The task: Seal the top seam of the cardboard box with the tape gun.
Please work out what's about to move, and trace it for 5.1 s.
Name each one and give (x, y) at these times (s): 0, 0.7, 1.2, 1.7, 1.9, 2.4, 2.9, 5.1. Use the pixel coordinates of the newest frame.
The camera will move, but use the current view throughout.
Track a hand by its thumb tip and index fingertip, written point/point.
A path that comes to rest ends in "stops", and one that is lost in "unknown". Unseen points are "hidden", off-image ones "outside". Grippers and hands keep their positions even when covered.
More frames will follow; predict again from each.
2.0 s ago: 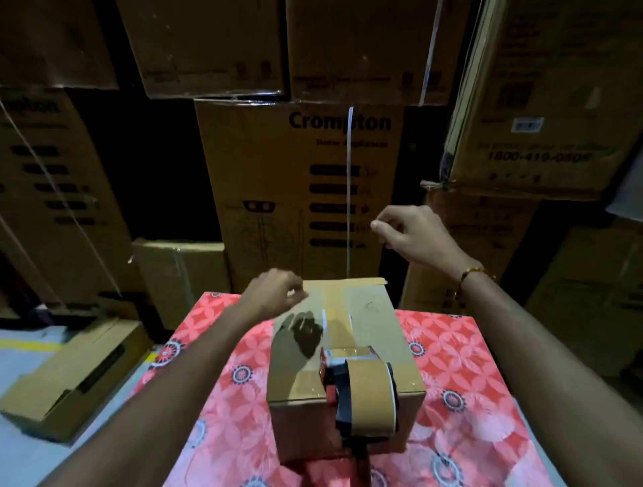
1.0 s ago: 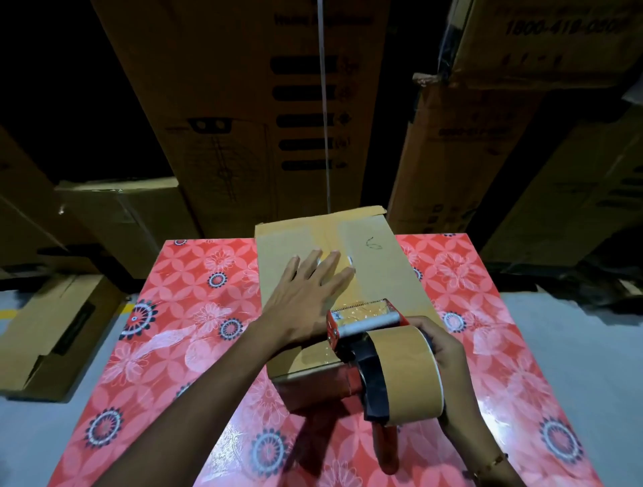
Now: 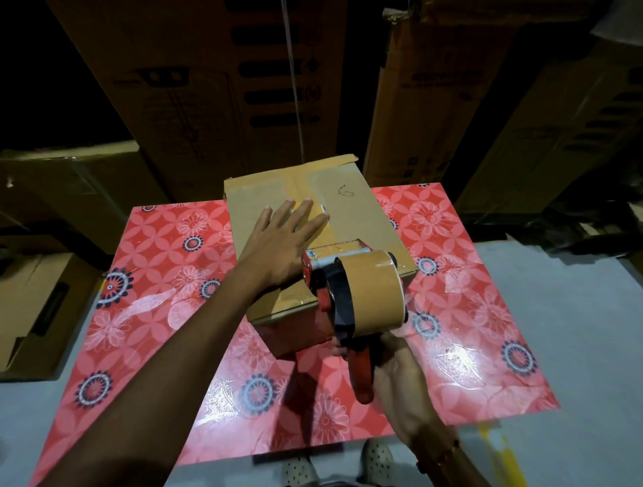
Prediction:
red and black tape gun with brown tape roll: (357, 303) (356, 290) hidden hidden hidden hidden hidden (395, 370)
right hand: (377, 335)/(346, 339) (330, 329)/(336, 340) unknown

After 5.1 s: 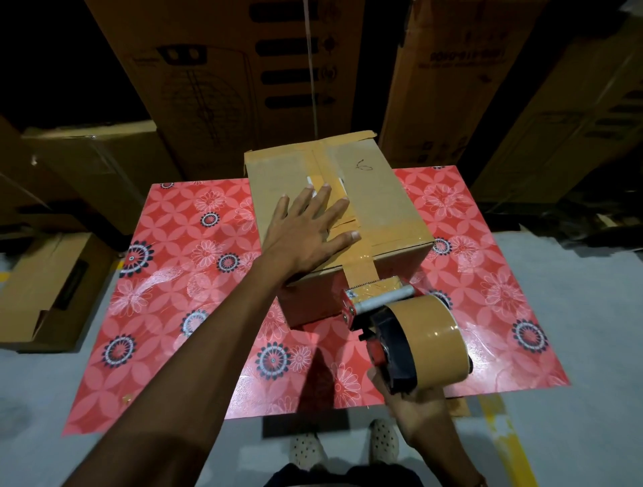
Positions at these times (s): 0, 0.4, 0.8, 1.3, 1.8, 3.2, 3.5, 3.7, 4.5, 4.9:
red and black tape gun with brown tape roll: (407, 341) (405, 338) (411, 363) (396, 347) (398, 328) (404, 346) (420, 335) (429, 333) (482, 299) (475, 276)
left hand: (354, 232)/(345, 195) (355, 232)/(345, 195) (354, 232)/(345, 195) (354, 234)/(345, 195) (354, 231)/(345, 194) (350, 225)/(342, 190) (341, 219)/(332, 201) (334, 268)/(328, 252) (466, 309)/(463, 320) (465, 290)/(466, 297)
right hand: (414, 478)/outside (374, 380)/(395, 402) (375, 400)/(394, 423) (369, 383)/(383, 403) (370, 373)/(384, 378) (380, 391)/(398, 401) (398, 380)/(411, 380) (408, 378)/(421, 379) (466, 322)/(478, 336) (470, 302)/(474, 311)

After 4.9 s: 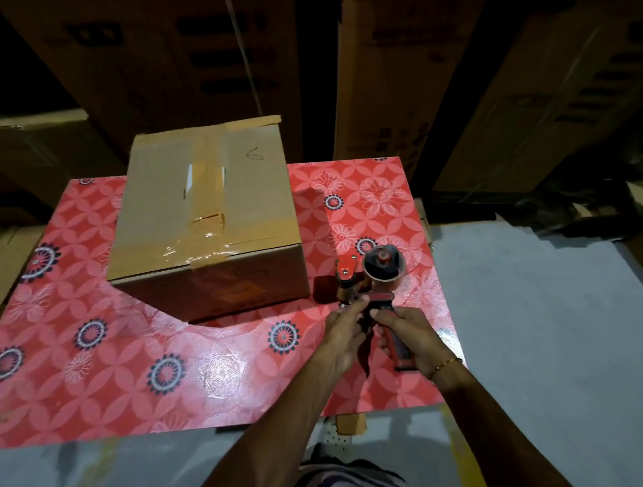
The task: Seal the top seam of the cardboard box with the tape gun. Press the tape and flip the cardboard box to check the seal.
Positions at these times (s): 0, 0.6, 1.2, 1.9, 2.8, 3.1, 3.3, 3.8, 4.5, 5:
small taped cardboard box with yellow label: (209, 218) (209, 218) (209, 218) (210, 223) (211, 223) (211, 224) (211, 226) (208, 226) (193, 253) (186, 247)
left hand: (370, 299)/(372, 306) (361, 302)/(362, 309) (108, 287)/(87, 273) (180, 221)/(170, 193) (190, 221)/(170, 191) (187, 220)/(169, 192) (187, 220)/(169, 191) (156, 233)/(154, 215) (90, 196)/(93, 175) (100, 142)/(121, 124)
right hand: (372, 313)/(376, 322) (386, 301)/(397, 306) (264, 257)/(281, 215) (188, 243)/(202, 210) (182, 242)/(197, 197) (200, 252)/(203, 214) (190, 256)/(206, 217) (230, 277)/(220, 218) (190, 195)/(188, 156) (175, 150)/(175, 136)

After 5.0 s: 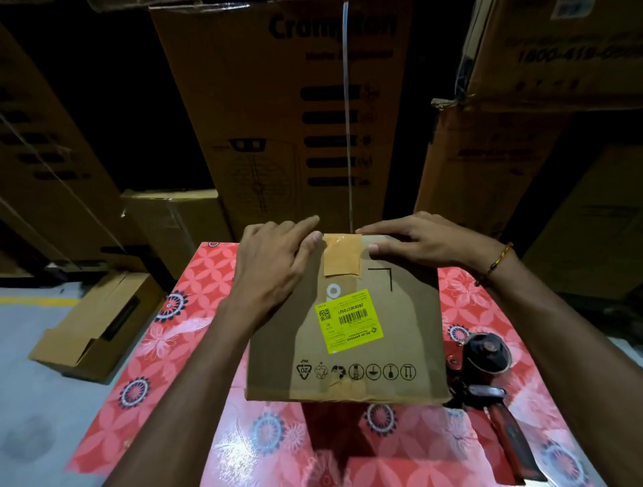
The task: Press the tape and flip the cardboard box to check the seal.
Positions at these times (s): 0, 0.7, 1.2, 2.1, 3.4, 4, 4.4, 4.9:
small taped cardboard box with yellow label: (345, 313) (355, 304) (363, 333) (344, 405) (344, 408) (343, 405) stops
left hand: (316, 232)/(317, 218) (327, 216)/(315, 224) (342, 272)/(323, 253) (325, 393)/(318, 353) (316, 388)/(317, 355) stops
right hand: (370, 243)/(354, 230) (344, 217)/(355, 220) (355, 271)/(362, 255) (359, 389)/(369, 363) (347, 413)/(364, 360) (338, 412)/(365, 359) (331, 401)/(360, 352) (328, 401)/(358, 357)

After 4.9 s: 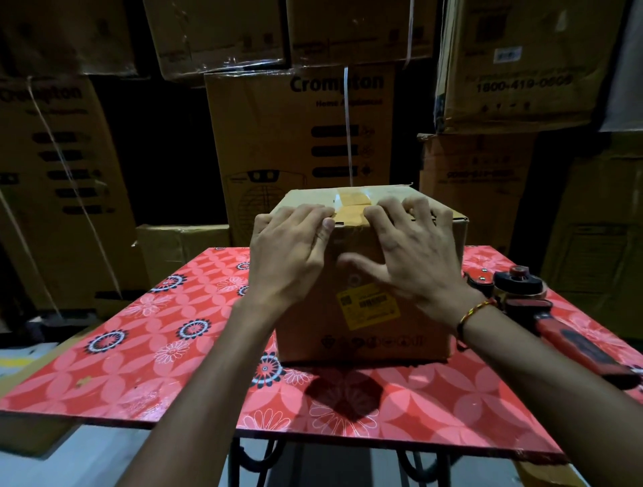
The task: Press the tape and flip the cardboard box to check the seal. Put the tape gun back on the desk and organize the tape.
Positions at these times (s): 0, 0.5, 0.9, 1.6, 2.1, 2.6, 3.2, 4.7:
small taped cardboard box with yellow label: (362, 274) (359, 275) (361, 276) (361, 272) (362, 273) (265, 276) (182, 283) (195, 277)
red and black tape gun with brown tape roll: (517, 303) (517, 303) (517, 303) (517, 303) (517, 303) (517, 303) (517, 303) (476, 303)
left hand: (328, 217)/(331, 210) (331, 217)/(333, 210) (359, 227)/(347, 206) (357, 243)/(342, 200) (305, 277)/(254, 244) (213, 286)/(180, 280) (146, 319)/(87, 313) (442, 313)/(417, 294)
right hand: (344, 255)/(375, 217) (348, 244)/(373, 217) (382, 219)/(361, 198) (362, 236)/(379, 206) (415, 270)/(445, 240) (318, 297)/(341, 256) (242, 314)/(260, 278) (481, 343)/(483, 339)

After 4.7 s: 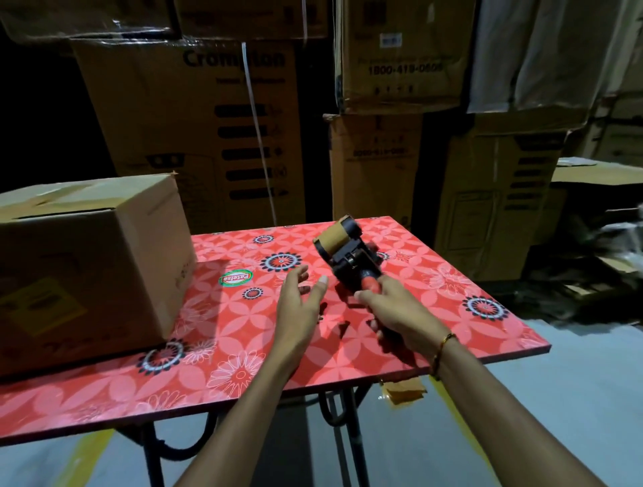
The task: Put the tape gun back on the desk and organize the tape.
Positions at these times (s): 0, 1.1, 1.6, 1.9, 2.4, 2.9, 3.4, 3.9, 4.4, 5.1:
red and black tape gun with brown tape roll: (354, 263) (271, 284) (274, 279) (273, 275) (274, 275) (273, 275) (272, 275) (270, 278) (271, 282) (267, 283)
left hand: (325, 275)/(308, 263) (271, 291)/(244, 262) (272, 255)/(246, 224) (256, 228)/(269, 226) (270, 234)/(277, 237) (268, 234)/(277, 237) (269, 235)/(277, 241) (283, 249)/(273, 233) (291, 261)/(274, 237) (262, 237)/(264, 244)
right hand: (360, 296)/(362, 293) (281, 302)/(308, 333) (293, 243)/(290, 220) (300, 222)/(276, 230) (297, 228)/(292, 211) (287, 227)/(285, 234) (284, 228)/(283, 234) (280, 227)/(280, 229) (280, 218)/(281, 222) (278, 225)/(275, 222)

